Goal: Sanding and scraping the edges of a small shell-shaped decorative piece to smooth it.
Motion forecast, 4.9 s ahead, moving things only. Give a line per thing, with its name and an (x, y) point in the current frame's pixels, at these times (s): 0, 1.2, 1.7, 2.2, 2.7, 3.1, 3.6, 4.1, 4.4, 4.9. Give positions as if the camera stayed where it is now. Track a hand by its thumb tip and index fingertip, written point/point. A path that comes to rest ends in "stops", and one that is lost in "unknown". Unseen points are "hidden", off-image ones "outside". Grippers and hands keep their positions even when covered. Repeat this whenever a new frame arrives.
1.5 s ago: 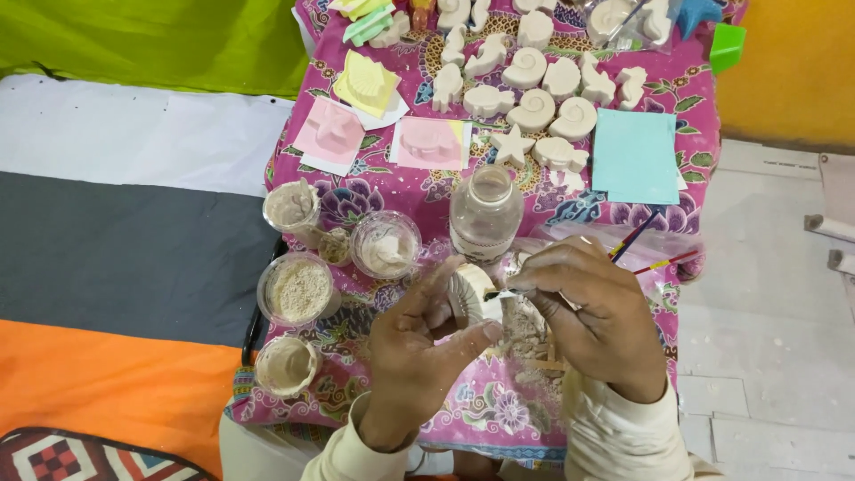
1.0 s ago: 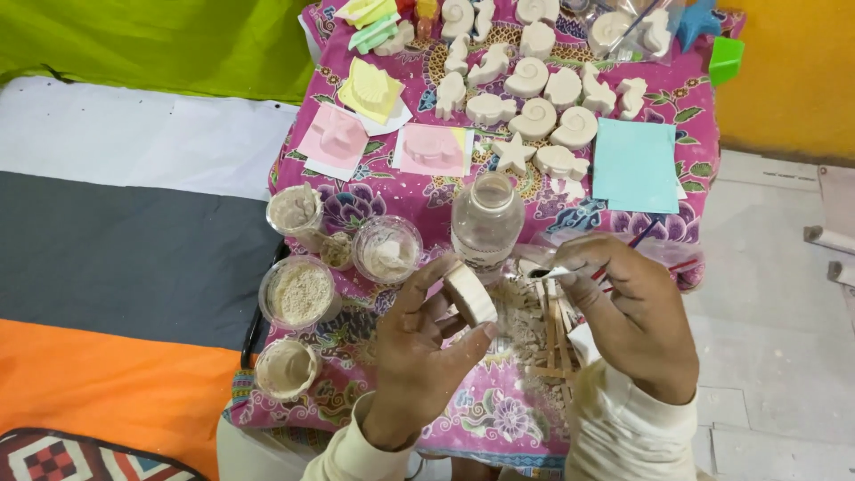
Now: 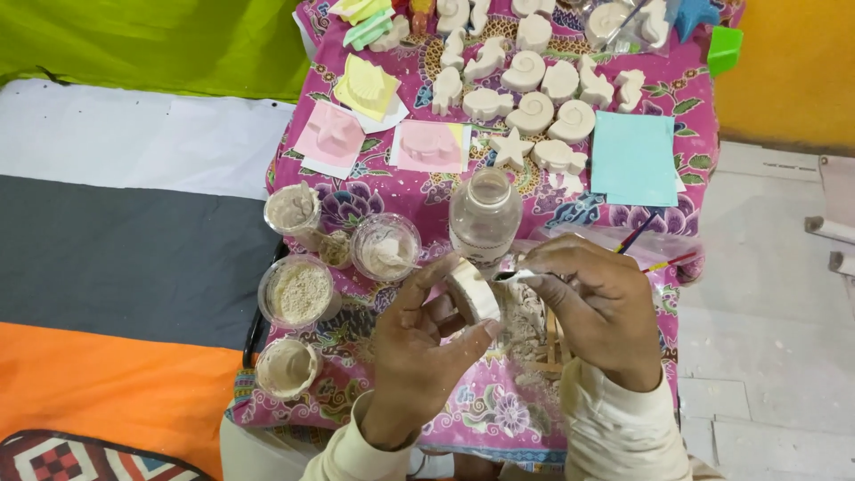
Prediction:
folded gray sandpaper piece: (518, 277) (516, 266) (513, 282) (505, 256) (499, 289) (534, 259) (501, 254) (498, 293) (484, 300) (496, 288)
left hand: (492, 335)/(460, 259) (494, 335)/(455, 257) (492, 332)/(448, 258) (496, 334)/(445, 259) (498, 330)/(442, 248) (493, 335)/(445, 253) stops
right hand: (531, 289)/(522, 269) (540, 272)/(525, 263) (531, 290)/(524, 271) (512, 270)/(509, 248) (521, 298)/(509, 283) (542, 269)/(528, 249) (510, 269)/(504, 247) (515, 297)/(501, 286) (502, 299)/(486, 291) (521, 288)/(501, 277)

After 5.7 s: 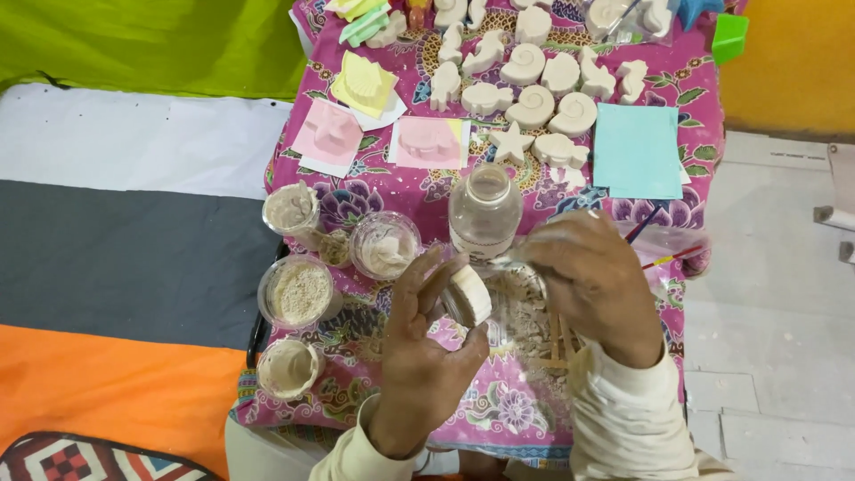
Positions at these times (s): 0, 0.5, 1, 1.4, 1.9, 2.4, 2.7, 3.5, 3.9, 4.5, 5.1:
cream scallop shell plaster cast: (466, 295) (465, 297) (465, 290) (466, 291) (467, 291) (473, 294) (481, 298) (470, 303) (468, 298) (462, 292) (453, 279)
folded gray sandpaper piece: (510, 257) (532, 258) (521, 268) (508, 260) (507, 262) (531, 268) (512, 284) (559, 244) (560, 257) (540, 278) (520, 279)
left hand: (485, 335)/(443, 254) (484, 336)/(442, 254) (479, 320)/(439, 254) (480, 327)/(440, 256) (481, 329)/(441, 253) (483, 325)/(445, 261) (486, 332)/(455, 261) (432, 301)/(470, 253) (428, 296)/(469, 251) (440, 298)/(456, 263) (429, 280)/(442, 245)
right hand: (534, 263)/(514, 255) (537, 268)/(526, 250) (530, 280)/(520, 249) (529, 262)/(507, 251) (532, 269)/(512, 256) (542, 275)/(528, 258) (531, 288)/(512, 273) (557, 246)/(563, 232) (557, 266)/(548, 248) (536, 307)/(544, 286) (509, 295)/(497, 269)

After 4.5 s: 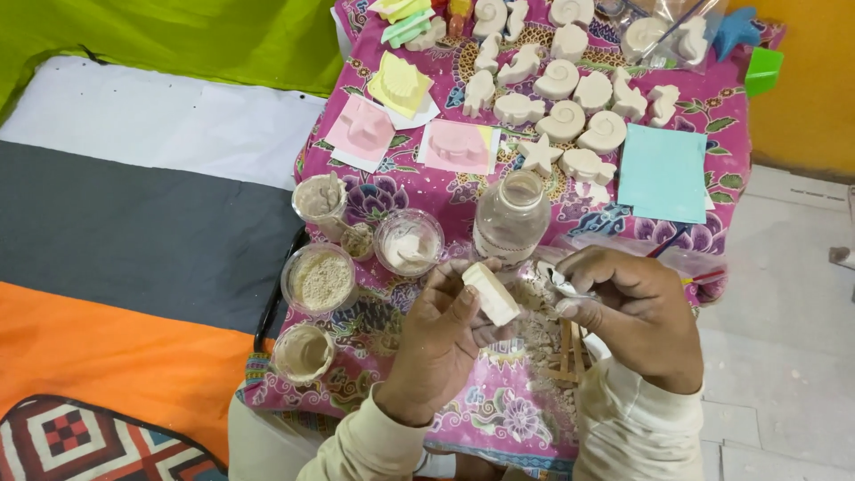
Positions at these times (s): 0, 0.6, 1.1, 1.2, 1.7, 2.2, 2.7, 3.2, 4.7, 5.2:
cream scallop shell plaster cast: (490, 293) (483, 280) (479, 272) (481, 273) (478, 290) (488, 301) (485, 288) (491, 290) (478, 271) (481, 277)
folded gray sandpaper piece: (570, 286) (551, 285) (554, 268) (559, 269) (565, 271) (576, 273) (591, 259) (577, 269) (583, 263) (562, 285)
left hand: (470, 297)/(484, 264) (460, 278)/(473, 245) (467, 290)/(450, 245) (478, 303)/(446, 255) (507, 334)/(438, 245) (512, 331)/(467, 267) (513, 314)/(469, 257) (516, 336)/(477, 263) (490, 310)/(457, 241) (507, 327)/(460, 246)
right hand: (564, 314)/(573, 294) (538, 300)/(529, 273) (543, 274)/(554, 254) (549, 273)/(564, 252) (557, 285)/(578, 235) (557, 283)/(564, 264) (567, 263)/(577, 243) (560, 281)/(566, 261) (557, 258)/(570, 258) (526, 290)/(544, 277)

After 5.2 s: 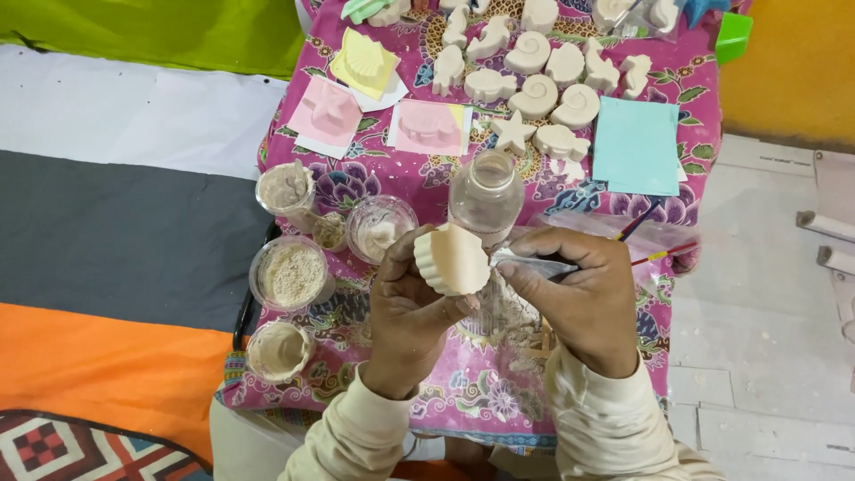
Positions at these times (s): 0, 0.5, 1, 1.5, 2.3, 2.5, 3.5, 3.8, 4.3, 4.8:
folded gray sandpaper piece: (532, 263) (534, 272) (527, 274) (526, 278) (538, 264) (534, 274) (523, 264) (522, 270) (538, 250) (550, 244)
left hand: (478, 308)/(429, 228) (483, 310)/(439, 231) (482, 309)/(437, 231) (480, 308)/(437, 230) (457, 309)/(419, 231) (462, 312)/(420, 232) (450, 299)/(434, 227) (457, 304)/(436, 230) (434, 276)/(451, 225) (424, 259)/(471, 223)
right hand: (496, 270)/(514, 256) (502, 278)/(514, 276) (500, 276)/(505, 277) (501, 278)/(503, 278) (514, 278)/(517, 254) (511, 284)/(514, 271) (499, 274)/(509, 259) (500, 274)/(507, 262) (517, 258)/(520, 244) (532, 249)/(542, 232)

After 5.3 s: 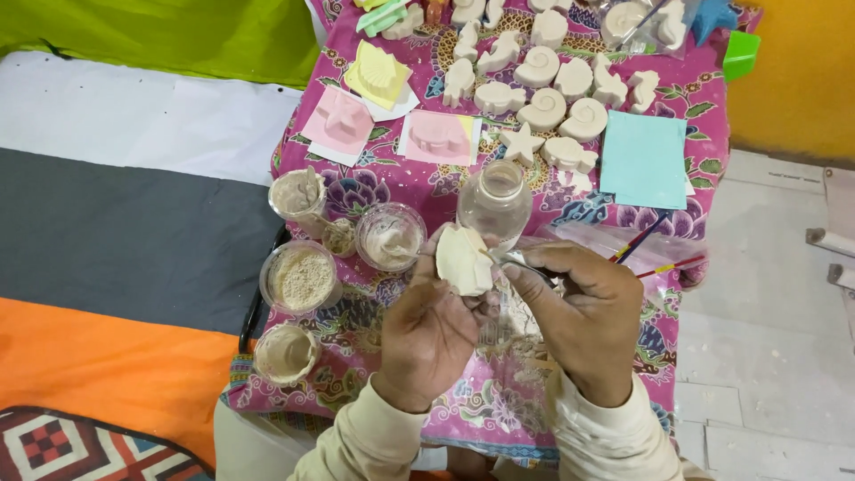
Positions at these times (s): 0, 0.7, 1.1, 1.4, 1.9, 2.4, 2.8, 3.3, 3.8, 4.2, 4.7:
cream scallop shell plaster cast: (464, 261) (469, 270) (469, 269) (469, 272) (472, 274) (476, 280) (475, 280) (479, 282) (472, 281) (465, 284) (468, 295)
folded gray sandpaper piece: (529, 267) (525, 262) (525, 263) (529, 279) (532, 273) (530, 270) (522, 271) (523, 281) (588, 226) (537, 258) (557, 281)
left hand: (446, 282)/(463, 221) (480, 297)/(444, 231) (478, 296)/(443, 232) (481, 299)/(450, 237) (485, 303)/(456, 241) (487, 309)/(461, 248) (485, 309)/(462, 247) (492, 314)/(474, 245) (485, 312)/(457, 248) (476, 303)/(457, 261) (487, 319)/(470, 265)
right hand: (511, 276)/(524, 260) (525, 271)/(524, 253) (515, 274)/(521, 260) (521, 292)/(527, 276) (513, 285)/(517, 276) (511, 279)/(515, 272) (505, 281)/(508, 278) (510, 294)/(530, 292) (582, 220)/(600, 217) (523, 266)/(522, 219) (539, 287)/(548, 253)

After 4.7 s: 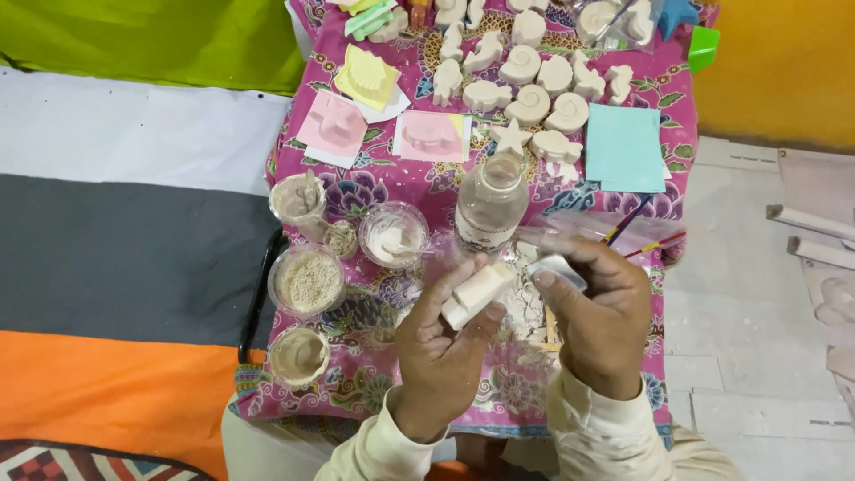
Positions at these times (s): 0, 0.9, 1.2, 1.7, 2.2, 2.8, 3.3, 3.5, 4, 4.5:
cream scallop shell plaster cast: (477, 294) (473, 310) (473, 312) (472, 303) (481, 310) (476, 317) (474, 323) (478, 324) (468, 311) (473, 305)
folded gray sandpaper piece: (557, 273) (514, 318) (503, 338) (535, 311) (538, 287) (504, 302) (505, 310) (504, 310) (575, 279) (559, 295)
left hand: (497, 315)/(476, 265) (489, 329)/(474, 284) (484, 334)/(474, 285) (468, 315)/(462, 262) (489, 343)/(481, 302) (485, 346)/(465, 323) (486, 345)/(461, 331) (487, 351)/(465, 332) (463, 333)/(443, 302) (461, 328)/(457, 269)
right hand: (541, 280)/(546, 247) (513, 307)/(517, 303) (497, 329)/(502, 330) (534, 304)/(537, 293) (542, 287)/(551, 275) (509, 317)/(500, 302) (515, 316)/(500, 312) (521, 314)/(499, 307) (572, 290)/(576, 269) (555, 307)/(561, 289)

